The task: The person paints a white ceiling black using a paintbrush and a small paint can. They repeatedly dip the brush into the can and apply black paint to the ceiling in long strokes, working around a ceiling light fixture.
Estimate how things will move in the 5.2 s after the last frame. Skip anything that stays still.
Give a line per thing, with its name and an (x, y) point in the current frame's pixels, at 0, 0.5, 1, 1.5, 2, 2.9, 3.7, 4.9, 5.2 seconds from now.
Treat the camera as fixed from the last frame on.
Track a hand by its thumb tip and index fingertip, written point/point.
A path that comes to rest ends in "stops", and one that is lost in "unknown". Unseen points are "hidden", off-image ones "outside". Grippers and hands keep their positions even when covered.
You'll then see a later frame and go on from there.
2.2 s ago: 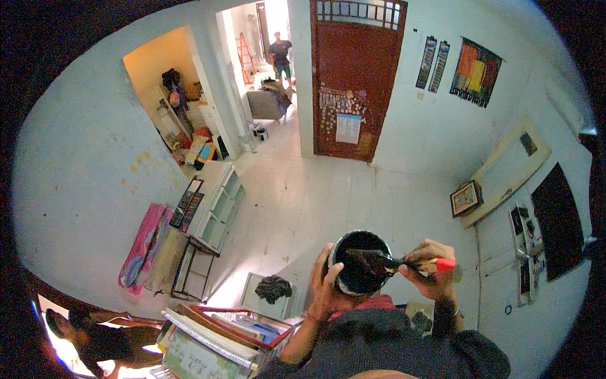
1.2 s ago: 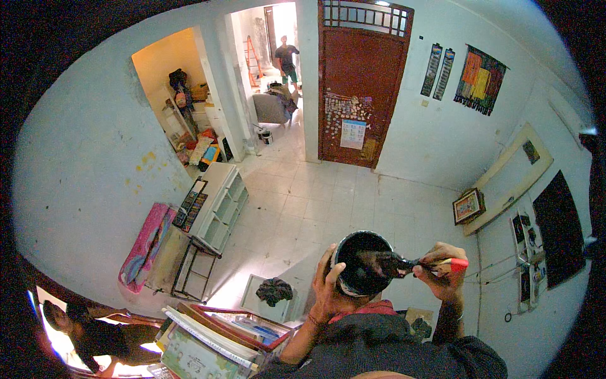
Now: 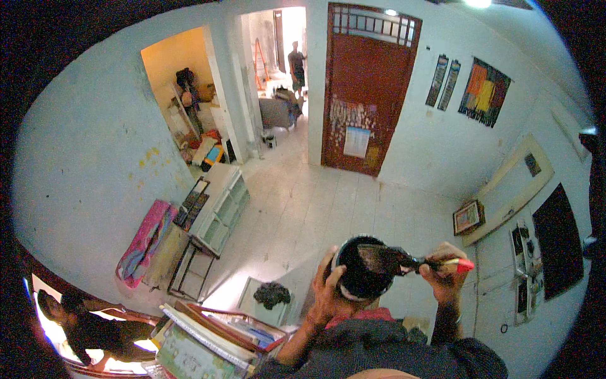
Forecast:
small can of black paint: (363, 268) (366, 271) (366, 272) (360, 261) (359, 259) (413, 223) (443, 186) (422, 198) (424, 202)
paintbrush with red-tipped handle: (414, 262) (402, 274) (407, 263) (422, 237) (428, 226) hidden hidden hidden hidden
left hand: (371, 294)/(342, 268) (370, 298)/(346, 272) (373, 297)/(350, 269) (372, 288)/(339, 257) (370, 285)/(337, 255) (409, 245)/(394, 206) (441, 202)/(430, 168) (404, 190)/(405, 178) (403, 192)/(405, 184)
right hand: (416, 266)/(426, 264) (402, 277)/(413, 274) (410, 265)/(424, 262) (441, 234)/(440, 232) (446, 224)/(442, 224) unknown

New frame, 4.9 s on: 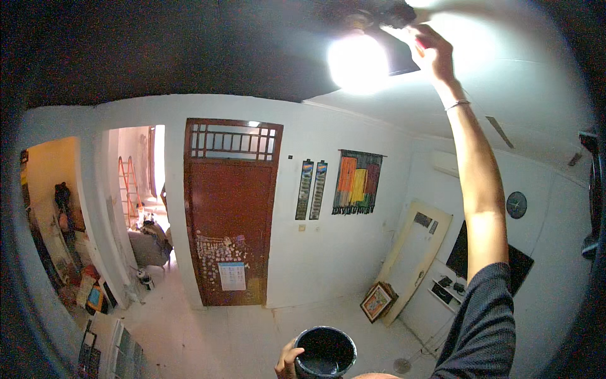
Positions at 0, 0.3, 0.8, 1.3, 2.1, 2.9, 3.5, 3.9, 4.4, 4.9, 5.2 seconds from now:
small can of black paint: (324, 353) (328, 355) (329, 354) (325, 348) (325, 344) (328, 348) (319, 347) (322, 352) (313, 358) (317, 372) outside
paintbrush with red-tipped handle: (402, 24) (400, 27) (405, 25) (410, 21) (411, 25) (471, 17) (510, 20) (403, 18) (462, 10) hidden outside
left hand: (299, 357)/(294, 338) (298, 357)/(296, 341) (296, 354)/(296, 341) (316, 360)/(290, 333) (334, 368)/(298, 338) (336, 370)/(299, 342) (329, 374)/(292, 345) (329, 376)/(292, 346) outside/(283, 357) outside/(285, 364) outside
right hand: (414, 44)/(407, 31) (405, 44)/(401, 35) (406, 34)/(404, 24) (410, 32)/(410, 22) (413, 39)/(412, 28) (467, 22)/(470, 14) (497, 27)/(507, 21) (408, 41)/(395, 26) (451, 31)/(453, 20) unknown

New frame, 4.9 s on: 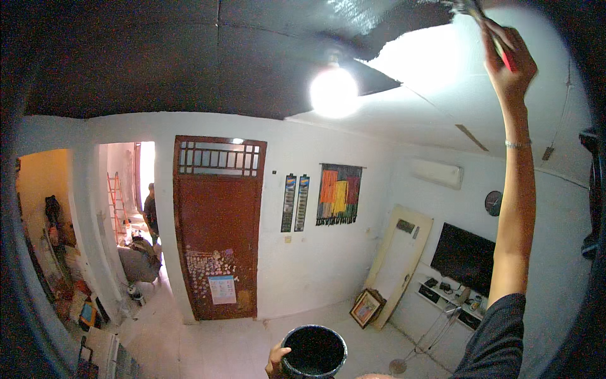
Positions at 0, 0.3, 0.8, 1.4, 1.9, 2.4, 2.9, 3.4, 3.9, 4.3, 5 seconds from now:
small can of black paint: (313, 352) (324, 363) outside outside outside outside outside outside stops
paintbrush with red-tipped handle: (484, 24) (418, 23) (490, 26) (447, 17) (395, 42) (529, 160) outside outside outside outside outside
left hand: (325, 373)/(285, 345) outside/(293, 361) outside outside outside outside outside outside outside outside outside
right hand: (486, 28)/(488, 21) (413, 46)/(406, 27) (477, 35)/(487, 25) (450, 40)/(444, 18) (401, 62)/(391, 47) (546, 175)/(555, 155) outside outside outside (381, 373)/(386, 370) (393, 360)/(380, 360)

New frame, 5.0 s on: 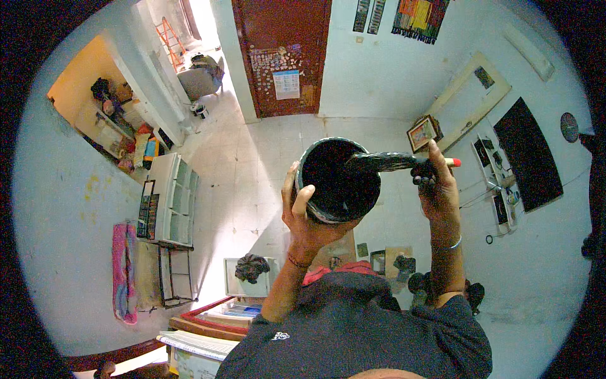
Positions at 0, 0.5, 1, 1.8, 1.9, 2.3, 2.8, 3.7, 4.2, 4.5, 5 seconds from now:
small can of black paint: (338, 180) (338, 180) (336, 179) (355, 159) (356, 156) (367, 121) (360, 102) (356, 100) (355, 97) stops
paintbrush with red-tipped handle: (402, 162) (407, 170) (410, 180) (505, 79) (535, 42) hidden hidden hidden hidden hidden hidden
left hand: (361, 208)/(314, 184) (359, 205)/(314, 182) (353, 209)/(312, 181) (368, 194)/(329, 154) (370, 189)/(333, 149) (379, 146)/(348, 114) (372, 128)/(341, 97) (367, 126)/(336, 93) (364, 125)/(334, 93) stops
right hand: (430, 145)/(418, 142) (426, 151)/(435, 170) (413, 180)/(430, 182) (512, 95)/(516, 93) (542, 56)/(543, 58) unknown

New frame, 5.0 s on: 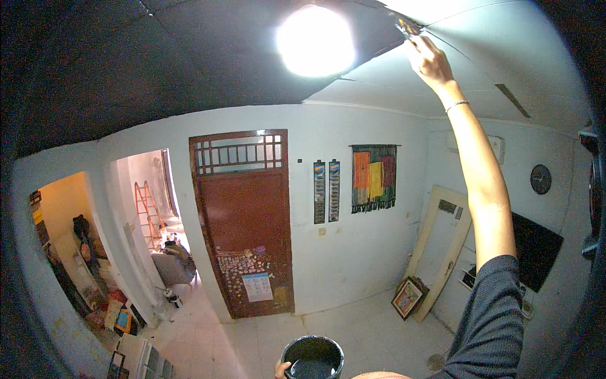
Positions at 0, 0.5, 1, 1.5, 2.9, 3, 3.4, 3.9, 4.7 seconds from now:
small can of black paint: (312, 358) (308, 358) (306, 357) (314, 350) outside outside hidden hidden hidden
paintbrush with red-tipped handle: (408, 32) (392, 36) (430, 47) (437, 44) outside outside hidden hidden hidden
left hand: outside/(286, 362) outside/(282, 362) outside/(281, 361) (331, 374)/(288, 357) outside outside unknown
right hand: (411, 50)/(407, 43) (400, 56)/(396, 50) (430, 62)/(427, 55) (442, 60)/(436, 53) (338, 378)/(345, 368) outside unknown

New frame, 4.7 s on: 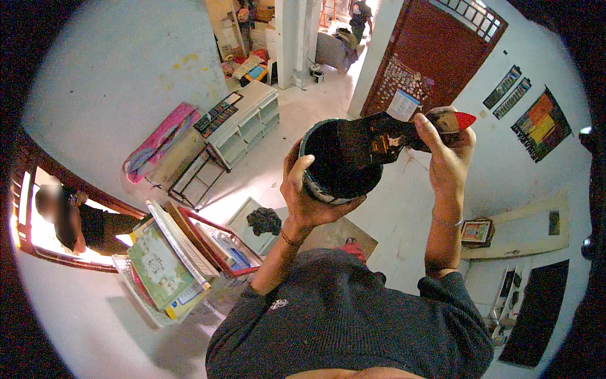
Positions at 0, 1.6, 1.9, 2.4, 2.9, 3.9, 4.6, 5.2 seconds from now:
small can of black paint: (340, 162) (369, 183) (380, 187) (386, 185) (382, 182) (377, 199) (371, 219) (363, 219)
paintbrush with red-tipped handle: (402, 135) (410, 181) (428, 178) (432, 184) (425, 187) (415, 198) (410, 220) (397, 221)
left hand: (358, 190)/(314, 152) (369, 215)/(345, 175) (383, 221)/(361, 176) (387, 218)/(369, 171) (384, 215)/(366, 169) (371, 229)/(356, 188) (362, 245)/(350, 202) (363, 250)/(346, 214)
right hand: (416, 117)/(426, 119) (414, 170)/(425, 178) (427, 170)/(435, 176) (430, 175)/(440, 174) (427, 181)/(435, 183) (416, 189)/(424, 192) (411, 216)/(420, 217) (395, 221)/(405, 218)

